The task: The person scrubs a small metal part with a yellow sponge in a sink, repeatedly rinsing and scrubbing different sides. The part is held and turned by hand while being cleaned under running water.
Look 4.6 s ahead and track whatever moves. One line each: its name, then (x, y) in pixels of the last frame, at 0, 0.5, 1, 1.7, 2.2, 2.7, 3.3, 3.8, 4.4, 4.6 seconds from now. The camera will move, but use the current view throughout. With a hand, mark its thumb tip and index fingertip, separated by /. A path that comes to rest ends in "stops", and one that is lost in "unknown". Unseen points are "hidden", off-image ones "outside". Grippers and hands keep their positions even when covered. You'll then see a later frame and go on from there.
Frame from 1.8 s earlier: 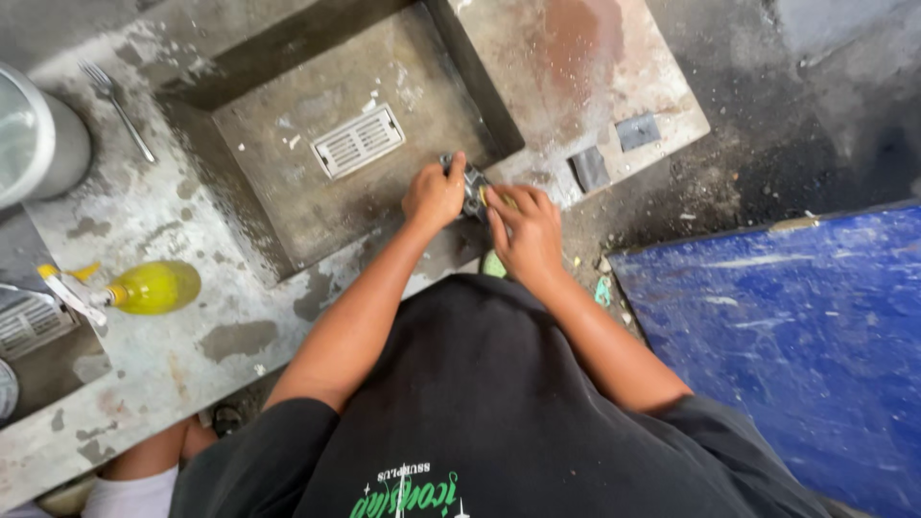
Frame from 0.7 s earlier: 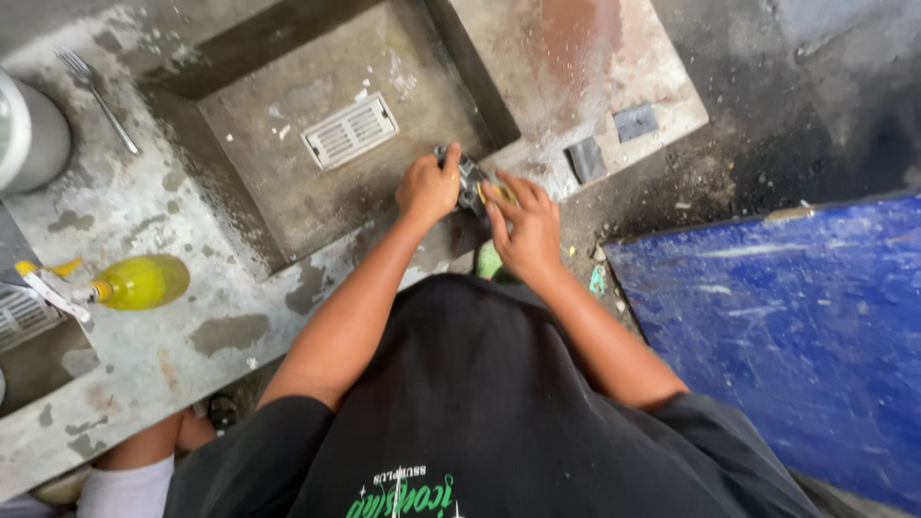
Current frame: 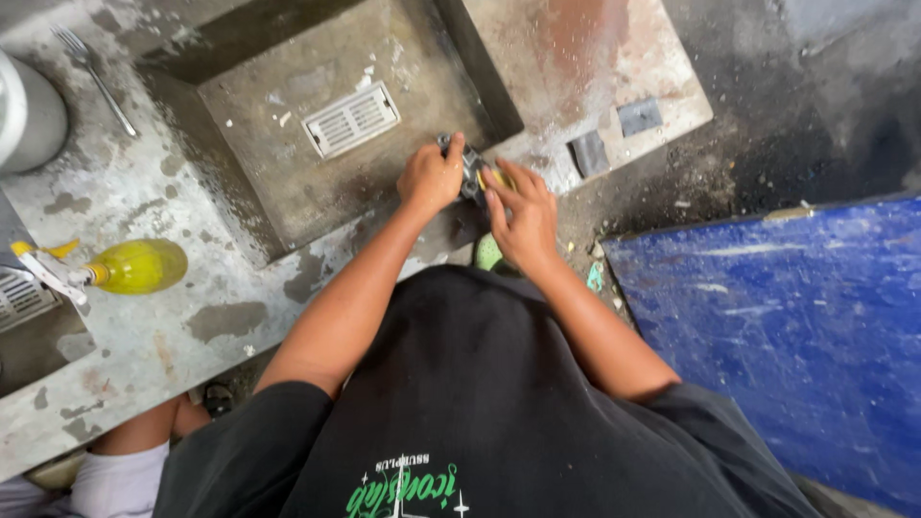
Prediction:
yellow sponge: (494, 178) (488, 175) (491, 175) (495, 175) (497, 178) (499, 182) (494, 183) (484, 169) (482, 173) (488, 201)
right hand: (488, 198)/(484, 173) (489, 193)/(484, 168) (484, 193)/(481, 171) (493, 191)/(487, 168) (500, 175)/(491, 162) (497, 192)/(491, 173) (490, 192)/(485, 170) (488, 192)/(481, 172) (486, 192)/(481, 170) (481, 219)/(474, 195)

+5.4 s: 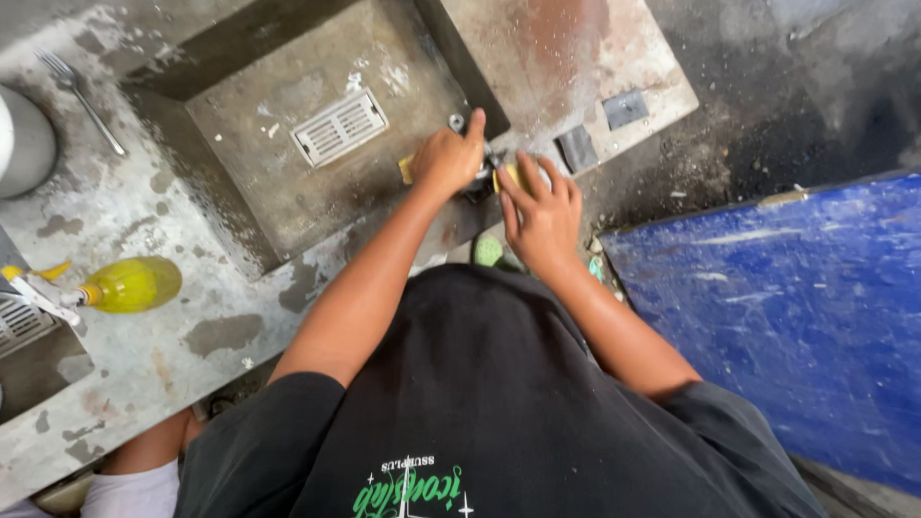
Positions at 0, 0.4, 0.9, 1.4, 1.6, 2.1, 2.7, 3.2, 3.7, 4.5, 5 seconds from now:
small dark metal part: (479, 168) (484, 164) (488, 159) (494, 156) (489, 155) (483, 155) stops
yellow sponge: (507, 177) (513, 171) (519, 165) (530, 172) (527, 170) (505, 164) (508, 183) (513, 173) (521, 164) (509, 159) (506, 161)
left hand: (477, 112)/(454, 146) (481, 109)/(460, 132) (480, 108)/(461, 136) (483, 105)/(463, 136) (481, 106)/(460, 133) (475, 105)/(458, 134) (470, 107)/(454, 135) (472, 107)/(456, 133) (471, 106)/(458, 135) (467, 125)/(438, 118) (466, 122)/(436, 119)
right hand: (503, 198)/(499, 173) (512, 196)/(509, 170) (517, 189)/(511, 166) (527, 189)/(517, 166) (525, 189)/(516, 166) (509, 189)/(504, 168) (527, 179)/(505, 174) (505, 172)/(509, 169) (505, 158)/(525, 153) (497, 162)/(516, 147) (499, 161)/(517, 144)

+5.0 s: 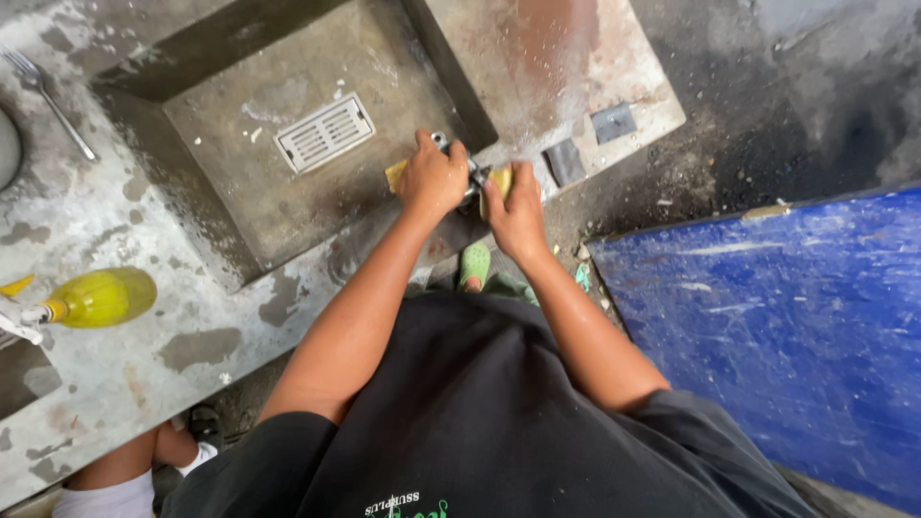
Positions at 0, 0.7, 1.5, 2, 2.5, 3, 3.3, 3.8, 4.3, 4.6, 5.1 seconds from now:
yellow sponge: (497, 184) (504, 201) (506, 191) (502, 208) (499, 197) (503, 205) (499, 197) (502, 200) (491, 190) (491, 190) (502, 210)
right hand: (490, 184)/(508, 168) (493, 185)/(513, 176) (497, 189)/(513, 180) (493, 191)/(506, 186) (496, 189)/(504, 183) (497, 186)/(510, 184) (498, 186)/(509, 184) (496, 181)/(511, 179) (494, 186)/(506, 176) (493, 185)/(504, 178) (493, 190)/(517, 154)

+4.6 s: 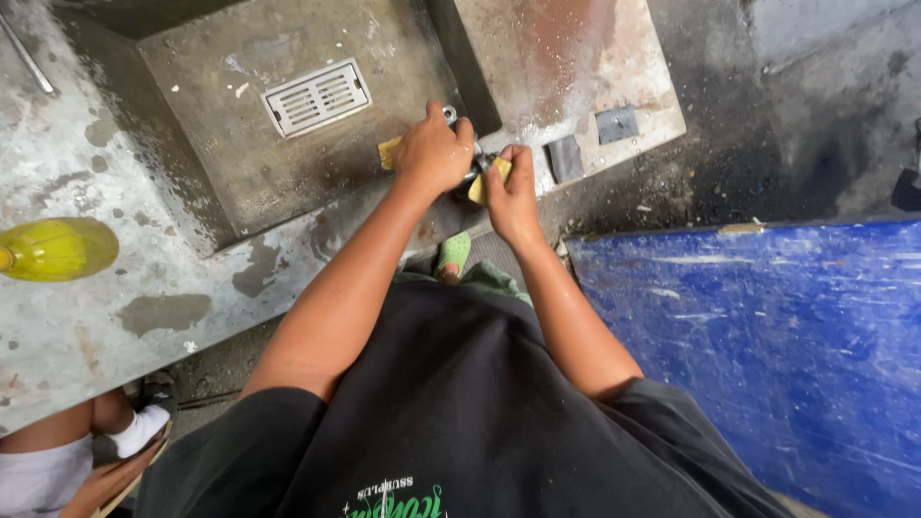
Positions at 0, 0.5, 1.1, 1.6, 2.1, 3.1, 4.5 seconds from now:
yellow sponge: (489, 178) (498, 200) (493, 182) (498, 176) (495, 178) (497, 169) (502, 182)
right hand: (492, 173)/(504, 167) (492, 178)/(519, 145) (495, 170)/(531, 131) (498, 165)/(536, 122) (497, 183)/(492, 142) (493, 169)/(529, 127) (494, 179)/(527, 136)

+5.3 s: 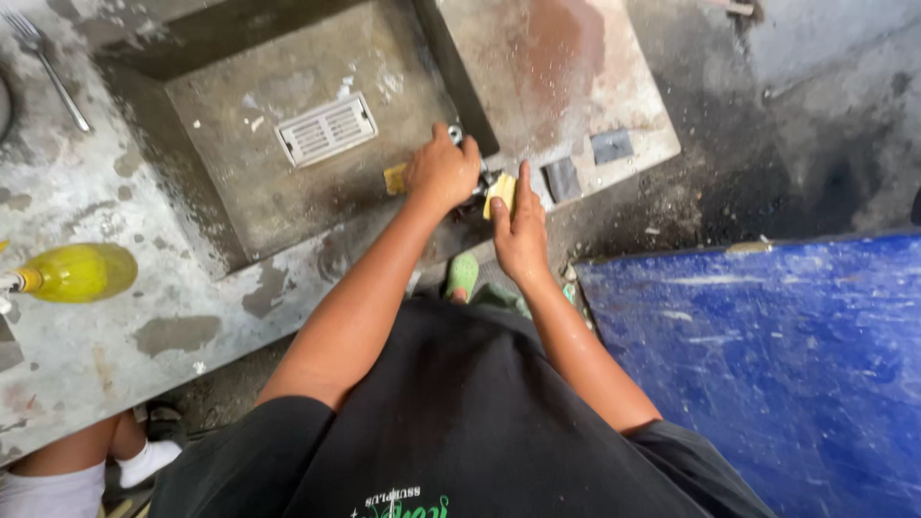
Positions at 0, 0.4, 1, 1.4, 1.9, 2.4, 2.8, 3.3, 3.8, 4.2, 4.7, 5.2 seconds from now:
yellow sponge: (499, 194) (497, 195) (491, 163) (490, 168) (496, 193) (494, 159) (495, 159) (496, 189) (491, 168) (493, 157) (498, 170) (503, 183)
right hand: (494, 194)/(527, 154) (493, 198)/(527, 156) (489, 189)/(526, 140) (487, 185)/(523, 136) (489, 192)/(522, 143) (495, 187)/(521, 139) (496, 189)/(522, 144) (490, 190)/(523, 147) (492, 189)/(517, 145) (494, 189)/(520, 142) (496, 184)/(524, 144) (494, 190)/(530, 147)

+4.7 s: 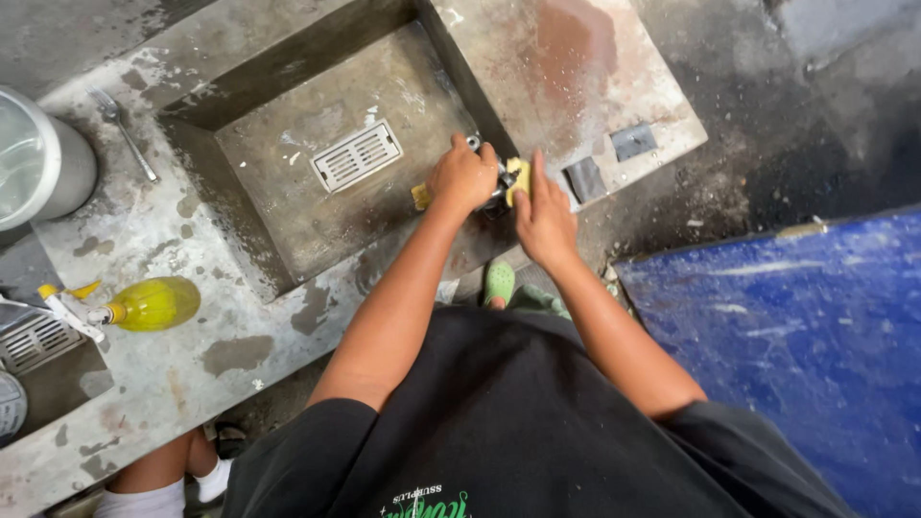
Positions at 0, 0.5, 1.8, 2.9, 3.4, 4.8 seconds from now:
small dark metal part: (498, 176) (500, 182) (498, 188) (457, 185) (448, 181) (467, 193)
yellow sponge: (518, 178) (524, 190) (532, 200) (480, 194) (482, 194) (482, 210)
left hand: (486, 143)/(460, 147) (488, 147)/(466, 151) (487, 145)/(464, 146) (449, 160)/(442, 166) (441, 150)/(433, 165) (452, 167)/(448, 176)
right hand: (517, 192)/(541, 151) (516, 198)/(547, 153) (521, 197)/(529, 172) (482, 190)/(485, 167) (483, 205)/(494, 169) (484, 221)/(493, 184)

